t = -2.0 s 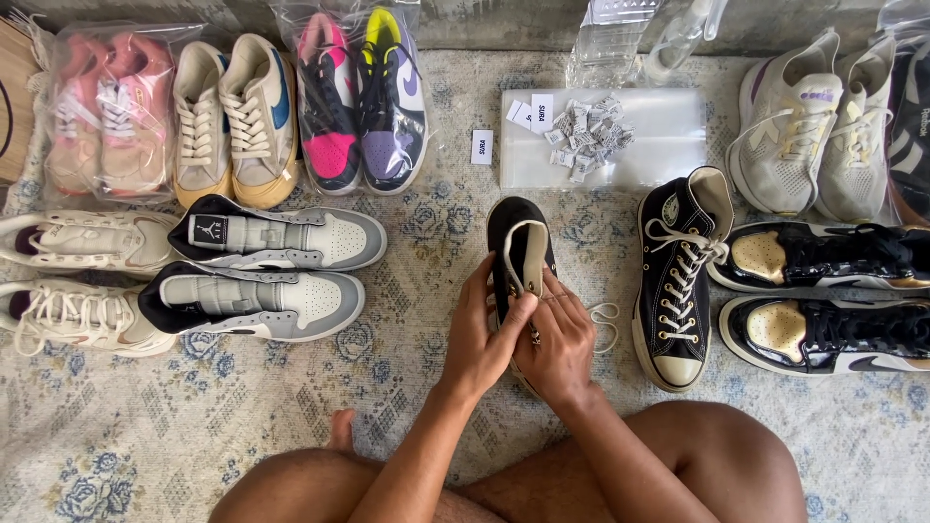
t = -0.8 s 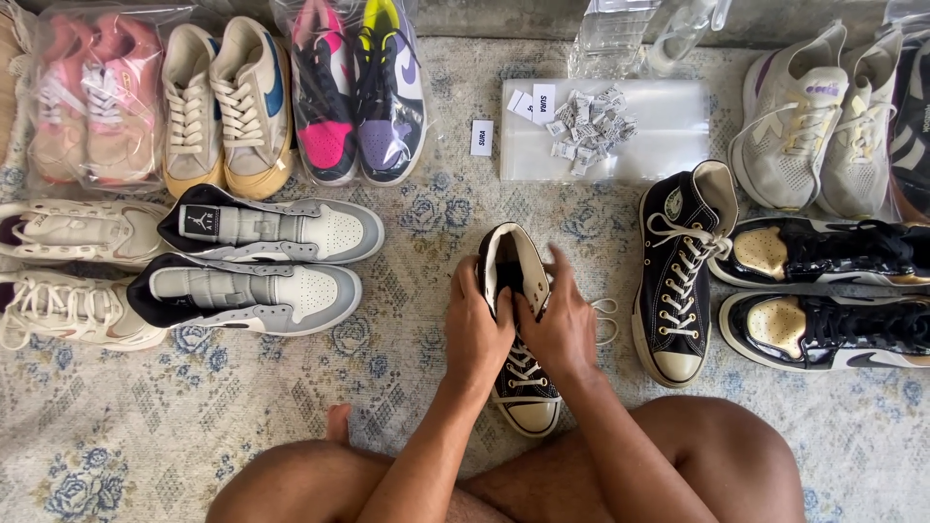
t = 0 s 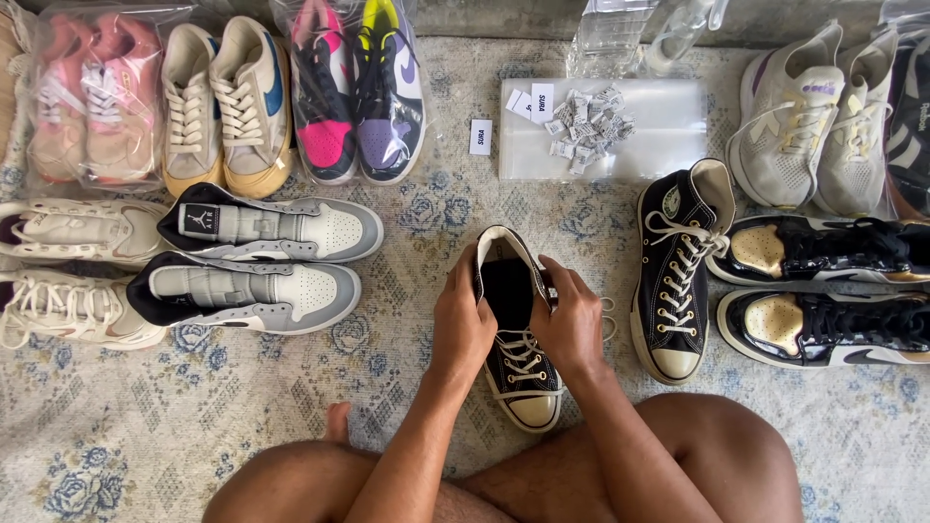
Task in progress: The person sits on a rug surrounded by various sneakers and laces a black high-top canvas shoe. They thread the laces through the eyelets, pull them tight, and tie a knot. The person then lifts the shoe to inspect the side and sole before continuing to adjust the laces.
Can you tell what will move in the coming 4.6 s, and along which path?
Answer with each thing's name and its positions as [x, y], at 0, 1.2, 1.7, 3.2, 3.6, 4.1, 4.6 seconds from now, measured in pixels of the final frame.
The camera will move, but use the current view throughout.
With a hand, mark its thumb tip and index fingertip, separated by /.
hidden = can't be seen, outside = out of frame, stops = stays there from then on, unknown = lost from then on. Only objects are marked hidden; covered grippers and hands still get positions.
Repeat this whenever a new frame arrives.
black high-top canvas sneaker: [517, 325] [521, 313] [521, 321] [536, 310] [537, 311] [534, 312] [531, 305]
left hand: [481, 300]/[476, 240] [541, 305]/[536, 274] [528, 298]/[531, 273] [489, 268]/[494, 282] [492, 267]/[499, 283] [486, 268]/[491, 281] [477, 266]/[495, 268]
right hand: [546, 296]/[540, 258] [535, 281]/[540, 265] [514, 309]/[510, 273] [566, 278]/[562, 235] [567, 287]/[568, 241] stops

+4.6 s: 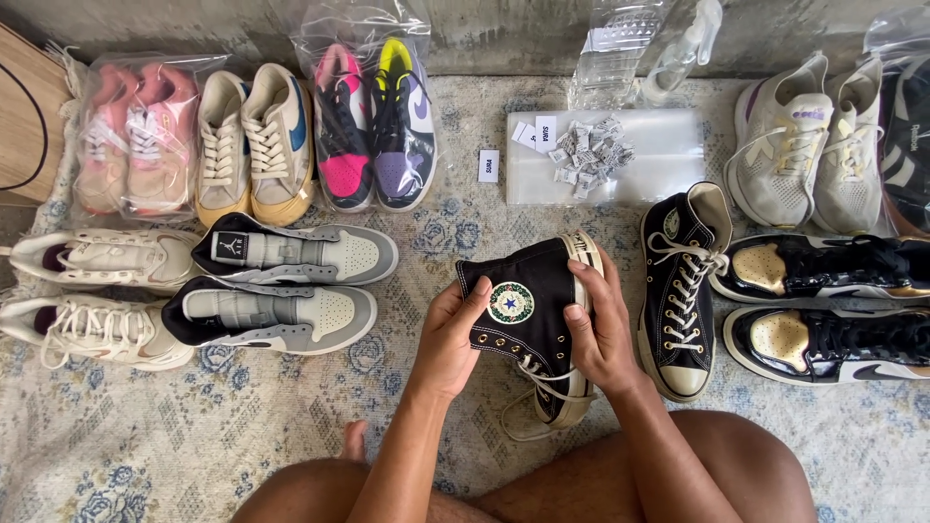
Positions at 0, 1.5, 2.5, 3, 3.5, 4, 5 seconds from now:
black high-top canvas sneaker: [536, 320] [521, 308] [555, 293] [556, 294] [558, 292] [515, 291] [449, 275]
left hand: [484, 283]/[502, 285] [533, 328]/[506, 253] [556, 338]/[560, 302] [559, 350]/[562, 305] [540, 331]/[562, 303] [531, 335]/[503, 270] [380, 271]/[345, 238]
right hand: [570, 304]/[566, 262] [505, 370]/[555, 302] [580, 350]/[579, 300] [601, 354]/[580, 305] [600, 331]/[582, 299] [511, 365]/[543, 293] [541, 376]/[538, 286]

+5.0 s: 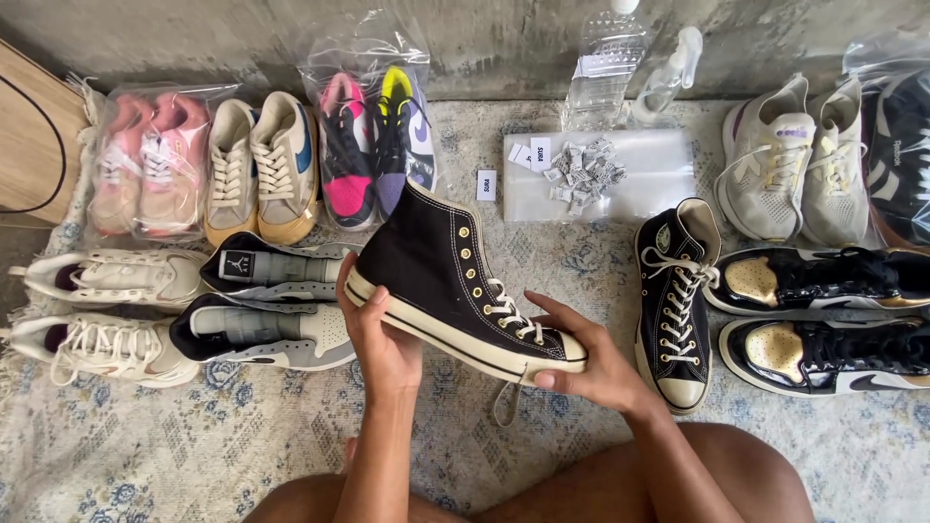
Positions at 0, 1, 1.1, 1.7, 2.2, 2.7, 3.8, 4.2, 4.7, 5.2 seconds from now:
black high-top canvas sneaker: [448, 291] [459, 296] [465, 294] [482, 290] [490, 292] [490, 297] [506, 300] [507, 303] [497, 304] [500, 308]
white shoelace: [511, 315] [511, 315] [511, 315] [497, 315] [503, 318] [508, 330] [519, 334] [522, 332] [530, 321] [510, 334]
left hand: [382, 286]/[349, 256] [457, 282]/[431, 277] [462, 287]/[439, 278] [474, 274]/[448, 258] [484, 275]/[454, 257] [486, 280]/[456, 261] [503, 291]/[466, 271] [500, 292]/[472, 279] [486, 297]/[470, 289] [485, 299]/[467, 291]
right hand: [537, 388]/[534, 302] [511, 355]/[516, 299] [521, 330]/[529, 294] [509, 325]/[516, 326] [503, 337]/[507, 336] [531, 307]/[540, 298] [534, 315]/[532, 322] [548, 307]/[542, 322] [587, 286]/[601, 303] [511, 348]/[519, 350]

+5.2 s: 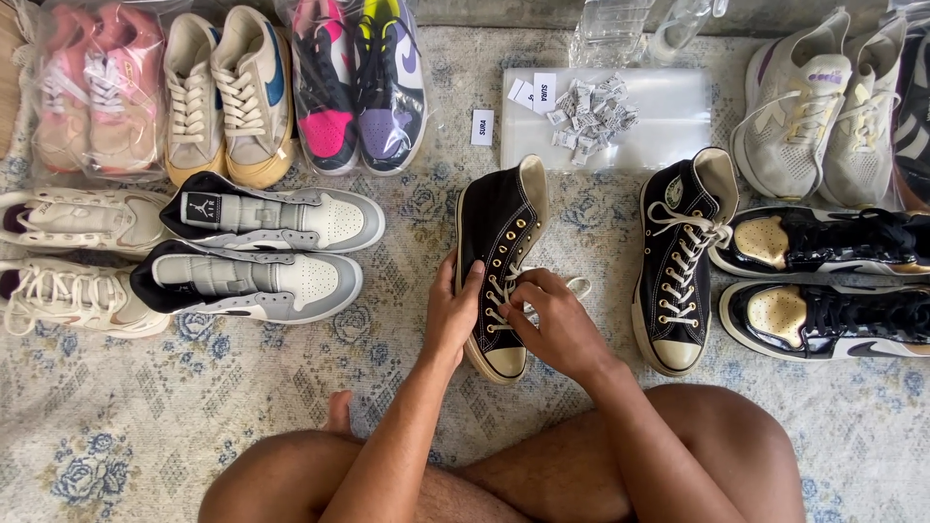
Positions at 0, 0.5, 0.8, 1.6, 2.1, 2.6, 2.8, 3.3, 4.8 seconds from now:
black high-top canvas sneaker: [498, 269] [488, 272] [500, 276] [491, 283] stops
white shoelace: [509, 298] [502, 303] [513, 305] [527, 306] [534, 316] [506, 318] [513, 312] [559, 291] [439, 366]
left hand: [483, 259]/[463, 250] [507, 270]/[459, 255] [493, 277]/[463, 258] [506, 297]/[493, 306] [541, 286]/[542, 300] [670, 443]/[664, 425] [473, 295]/[472, 304] [566, 339]/[565, 368] [226, 411]/[241, 435]
right hand: [509, 312]/[518, 315] [516, 306]/[521, 315] [527, 308]/[533, 317] [491, 379]/[491, 387] [498, 386]/[486, 384] [454, 371]/[454, 357] [477, 366]/[464, 353] [591, 284]/[538, 242] [563, 348]/[575, 360]

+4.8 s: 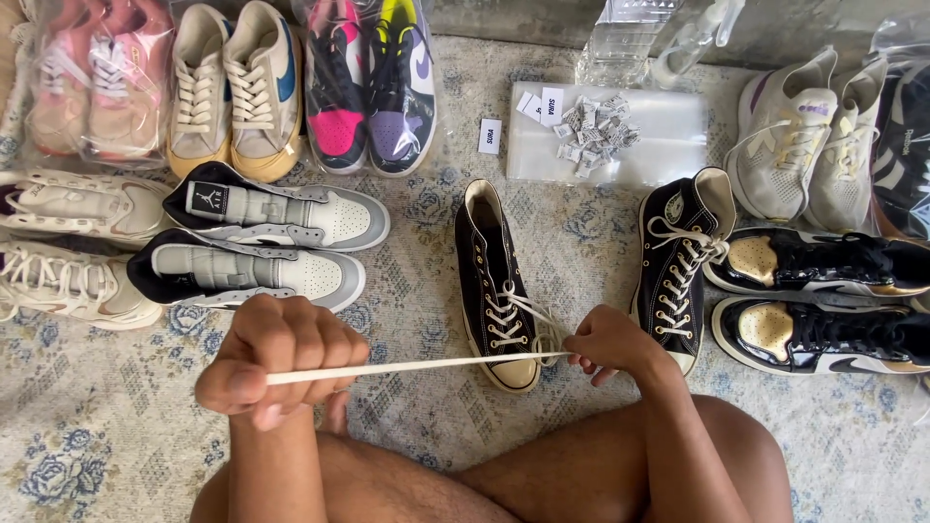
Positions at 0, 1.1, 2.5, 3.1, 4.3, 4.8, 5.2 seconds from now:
white shoelace: [450, 362] [407, 349] [424, 312] [422, 319] [485, 304] [511, 313] [493, 307]
left hand: [262, 391]/[271, 418] [65, 385]/[104, 420] [128, 276]/[158, 325] [141, 255]/[162, 303] [323, 211]/[314, 185] [455, 261]/[461, 245] [544, 344]/[543, 343]
right hand: [564, 349]/[574, 361] [508, 313]/[508, 323] [551, 329]/[552, 306] [609, 358]/[579, 375] [586, 358]/[579, 359] [574, 356]/[561, 358] [573, 349]/[561, 356]

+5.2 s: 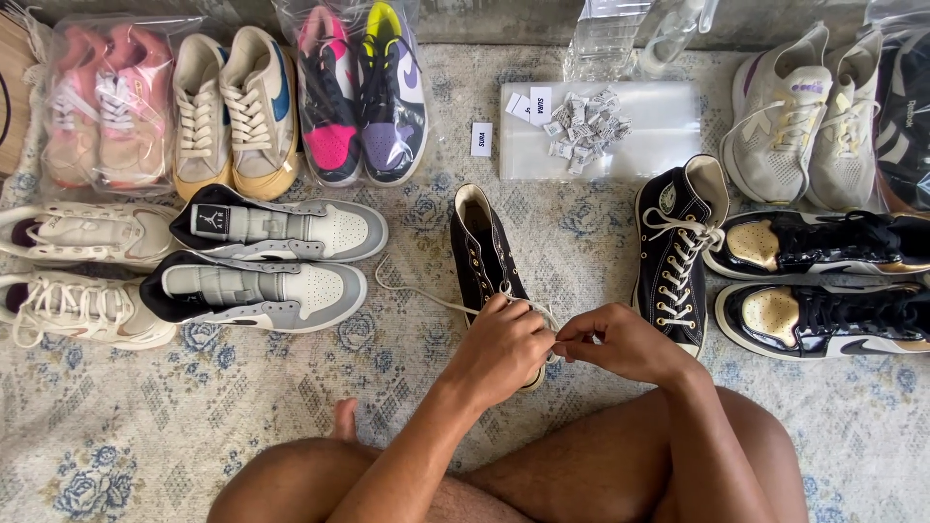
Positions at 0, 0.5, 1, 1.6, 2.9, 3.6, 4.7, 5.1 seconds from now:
white shoelace: [487, 309] [531, 314] [517, 318] [526, 332] [515, 319] [516, 319] [527, 319] [508, 327]
left hand: [541, 344]/[540, 343] [533, 343]/[534, 344] [545, 337]/[545, 344] [498, 311]/[501, 313] [424, 287]/[430, 281] [400, 275]/[407, 270] [480, 297]/[480, 296] [473, 310]/[475, 310]
right hand: [568, 348]/[556, 356] [569, 345]/[555, 348] [561, 346]/[544, 350] [559, 360]/[556, 355] [604, 357]/[603, 357] [610, 372]/[612, 367] [592, 336]/[598, 328] [516, 304]/[503, 292]

